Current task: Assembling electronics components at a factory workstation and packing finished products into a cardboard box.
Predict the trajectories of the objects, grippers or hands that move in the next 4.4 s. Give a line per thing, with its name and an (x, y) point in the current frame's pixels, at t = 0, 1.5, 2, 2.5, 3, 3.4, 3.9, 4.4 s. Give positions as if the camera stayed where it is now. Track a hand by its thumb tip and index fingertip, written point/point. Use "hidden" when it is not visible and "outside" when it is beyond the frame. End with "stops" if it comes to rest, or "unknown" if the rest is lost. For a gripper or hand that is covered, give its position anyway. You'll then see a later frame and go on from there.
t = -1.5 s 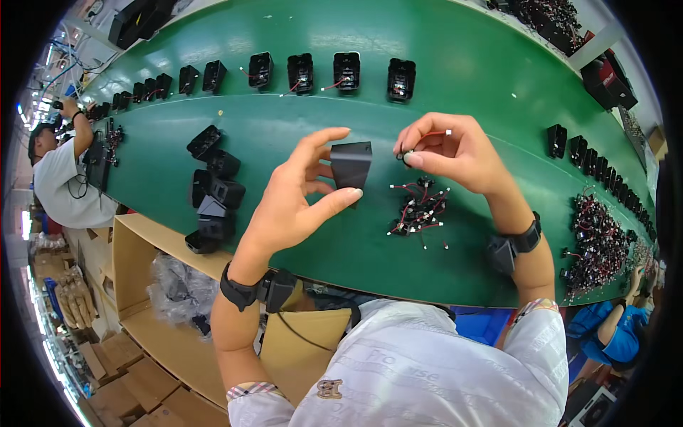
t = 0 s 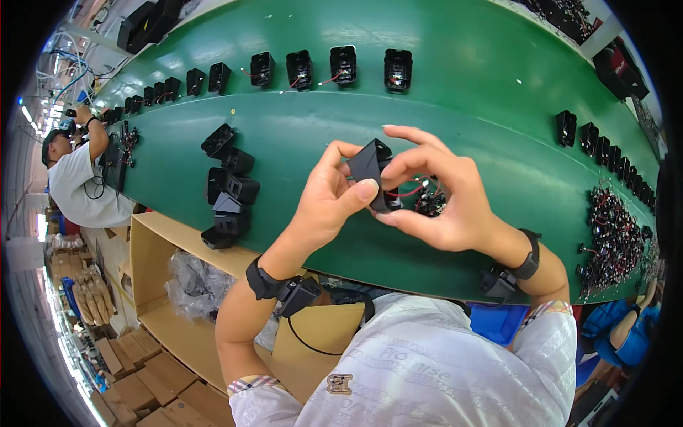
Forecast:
black plastic housing: (370, 174) (459, 92) stops
black housing with white rim: (218, 140) (351, 147) (373, 167) (399, 190) (411, 201) (421, 204) (441, 169) (493, 97)
black plastic housing: (238, 161) (238, 161) (238, 161) (238, 161) (238, 161) (238, 161) (238, 161) (308, 177)
small circuit board with red wire: hidden (444, 175) (456, 138) (410, 198) (412, 220) (407, 214) hidden hidden
left hand: (370, 181)/(370, 153) (347, 180)/(344, 150) (368, 185)/(364, 146) (393, 227)/(391, 159) (386, 241)/(399, 167) (389, 224)/(402, 160) (400, 182)/(390, 142) (312, 208)/(295, 158)
right hand: (392, 212)/(393, 178) (455, 179)/(441, 166) (459, 149)/(457, 134) (420, 200)/(420, 192) (425, 224)/(427, 213) (432, 245)/(423, 220) (456, 183)/(432, 168) (488, 116)/(491, 99)

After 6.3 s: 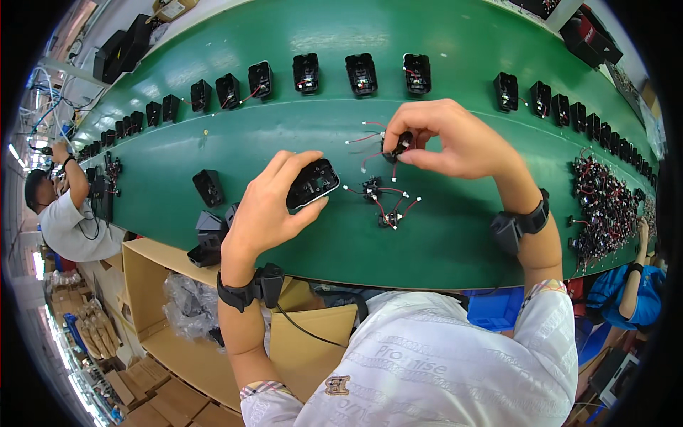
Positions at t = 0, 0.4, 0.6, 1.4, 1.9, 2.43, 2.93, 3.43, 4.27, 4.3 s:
black plastic housing: (312, 184) (315, 181) (326, 183) (347, 210) (358, 223) (360, 198) (377, 193) (443, 100) (441, 83) (441, 83)
black plastic housing: (208, 188) (208, 188) (208, 188) (208, 188) (208, 188) (208, 188) (208, 188) (208, 188) (335, 166) (350, 170)
small circuit board with red wire: (401, 144) (394, 151) (385, 167) (365, 214) (370, 231) (384, 197) hidden hidden hidden hidden
left hand: (316, 201)/(317, 158) (323, 200)/(317, 155) (331, 202)/(323, 157) (352, 238)/(349, 178) (348, 252)/(367, 184) (347, 206)/(355, 170) (357, 181)/(353, 190) (231, 170)/(207, 153) (340, 176)/(330, 134) (354, 178)/(345, 136)
right hand: (407, 157)/(393, 148) (396, 163)/(384, 147) (391, 180)/(378, 170) (377, 212)/(377, 203) (387, 225)/(387, 222) (404, 226)/(381, 207) (400, 215)/(381, 201) (444, 128)/(448, 109) (431, 140)/(433, 116) (427, 140)/(431, 117)

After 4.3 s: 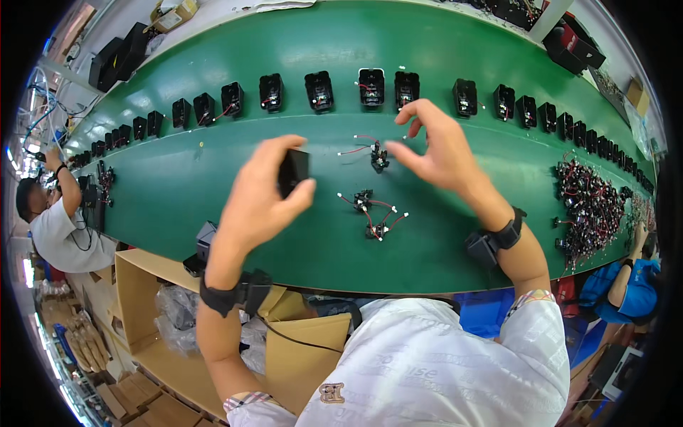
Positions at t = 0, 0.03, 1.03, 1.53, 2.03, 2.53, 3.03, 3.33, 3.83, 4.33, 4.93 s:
black plastic housing: (292, 173) (306, 176) (344, 172) (357, 177) (375, 185) (384, 194) (417, 124) (493, 96) (479, 105) stops
black plastic housing: (253, 229) (253, 229) (253, 229) (253, 229) (253, 229) (253, 229) (253, 229) (253, 229) (259, 237) (370, 174) (387, 179)
small circuit board with red wire: (379, 158) (379, 158) (399, 138) (381, 183) (373, 198) hidden hidden hidden hidden hidden hidden
small circuit board with red wire: hidden hidden hidden hidden hidden hidden (392, 170) (392, 170) (392, 170) (401, 167) (409, 169)
left hand: (305, 184)/(296, 145) (319, 186)/(310, 147) (371, 202)/(343, 141) (376, 210)/(358, 144) (388, 220)/(370, 142) (402, 218)/(375, 139) (368, 210)/(332, 135) (287, 231)/(275, 176) (259, 257)/(255, 216) (366, 191)/(342, 164) (367, 168)/(377, 152)
right hand: (395, 147)/(397, 124) (392, 148)/(395, 125) (405, 149)/(402, 135) (395, 189)/(393, 179) (391, 200)/(390, 190) (407, 211)/(387, 201) (431, 153)/(431, 135) (487, 116)/(493, 104) (486, 124)/(489, 106) (404, 174)/(402, 161) (423, 169)/(419, 161)

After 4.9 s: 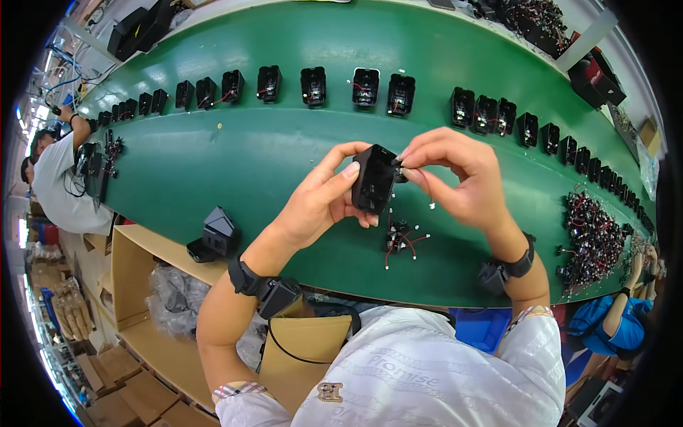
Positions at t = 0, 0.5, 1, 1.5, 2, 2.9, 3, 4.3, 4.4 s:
black plastic housing: (374, 179) (383, 185) (389, 183) (391, 183) (410, 162) (439, 107) stops
black plastic housing: (217, 241) (217, 241) (217, 241) (217, 241) (217, 241) (249, 214) (252, 211) (412, 202) (408, 206)
small circuit board with red wire: (399, 171) (393, 195) (395, 195) (396, 201) hidden hidden hidden hidden hidden
small circuit board with red wire: (372, 159) (372, 159) (372, 159) (372, 159) (372, 159) (372, 159) (387, 161) (403, 221) (402, 233)
left hand: (353, 165)/(368, 150) (365, 176)/(377, 152) (371, 182)/(377, 150) (373, 181)/(375, 159) (378, 176)/(363, 167) (248, 242)/(242, 192) (249, 240)/(244, 189) (369, 182)/(421, 186) (368, 169)/(422, 197)
right hand: (413, 173)/(409, 163) (404, 198)/(411, 187) (397, 198)/(414, 192) (404, 220)/(404, 195) (437, 179)/(431, 181) (407, 172)/(401, 160) (406, 174)/(400, 163) (445, 221)/(458, 212) (444, 230)/(457, 219)

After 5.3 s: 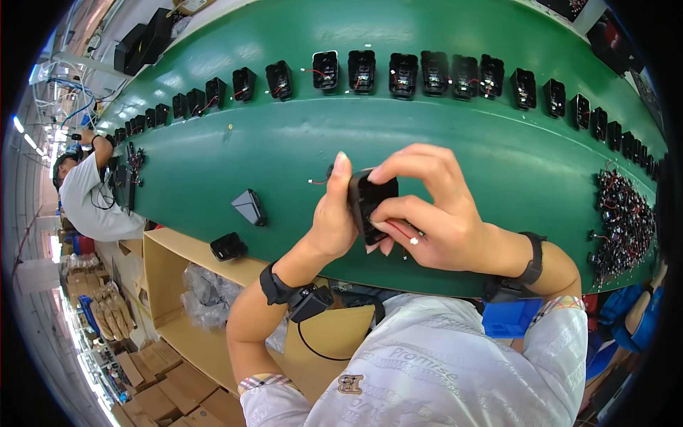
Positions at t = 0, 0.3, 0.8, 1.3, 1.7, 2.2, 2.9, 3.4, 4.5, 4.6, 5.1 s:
black plastic housing: (374, 205) (375, 201) (373, 205) (552, 87) (541, 92) (530, 98) (535, 92) stops
black plastic housing: (250, 207) (250, 207) (250, 207) (250, 207) (250, 207) (250, 207) (250, 207) (288, 193) (353, 148) (356, 156) (374, 153)
small circuit board with red wire: (331, 172) (331, 172) (331, 172) (331, 172) (331, 172) (331, 172) (331, 172) (354, 169) (372, 150) (366, 163) (374, 166)
left hand: (332, 150)/(391, 213) (335, 151)/(391, 198) (328, 172)/(384, 187) (401, 197)/(392, 196) (501, 125)/(501, 71) (505, 110)/(507, 70) (275, 215)/(255, 162) (306, 220)/(290, 170) (329, 154)/(352, 112) (338, 167)/(360, 115) (391, 200)/(357, 115)
right hand: (392, 222)/(393, 212) (393, 231)/(390, 207) (383, 238)/(386, 212) (544, 107)/(550, 89) (537, 114)/(541, 100) (527, 119)/(531, 103) (519, 185)/(519, 168) (372, 178)/(364, 169) (394, 152)/(398, 147) (390, 167)/(395, 160) (395, 171)/(409, 161)

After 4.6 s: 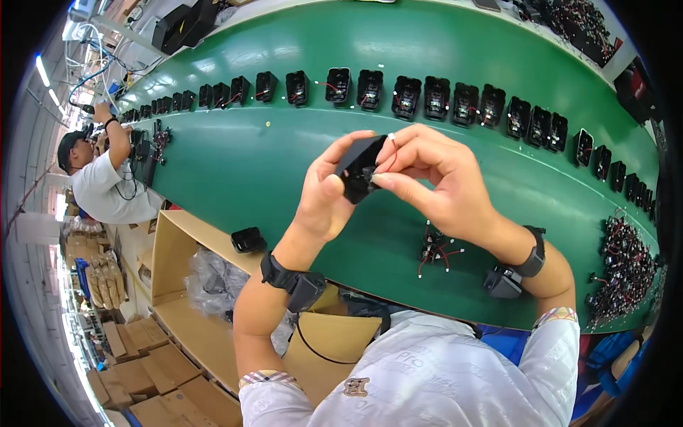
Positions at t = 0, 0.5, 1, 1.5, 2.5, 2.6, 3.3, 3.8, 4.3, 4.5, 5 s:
black plastic housing: (360, 169) (378, 168) (378, 158) (391, 171) (412, 187) (419, 179) (584, 136) (573, 137) stops
black plastic housing: (248, 240) (248, 240) (248, 240) (248, 240) (248, 240) (248, 240) (248, 240) (248, 240) (248, 240) (248, 240) (331, 250)
small circuit board with red wire: hidden hidden hidden hidden hidden hidden (469, 251) (469, 251) (469, 251) (469, 251) (469, 232)
left hand: (336, 177)/(368, 131) (381, 212)/(364, 132) (400, 191)/(371, 128) (404, 194)/(384, 145) (422, 210)/(405, 155) (421, 201)/(406, 148) (406, 199)/(412, 169) (414, 204)/(419, 178) (370, 207)/(370, 176) (281, 239)/(263, 198) (317, 241)/(303, 213)
right hand: (384, 183)/(391, 177) (390, 188)/(403, 180) (398, 206)/(391, 180) (429, 175)/(410, 178) (449, 186)/(412, 183) (445, 188)/(416, 180) (574, 154)/(578, 140) (564, 153)/(567, 142) (568, 158)/(575, 139) (539, 211)/(542, 186) (468, 242)/(455, 228)

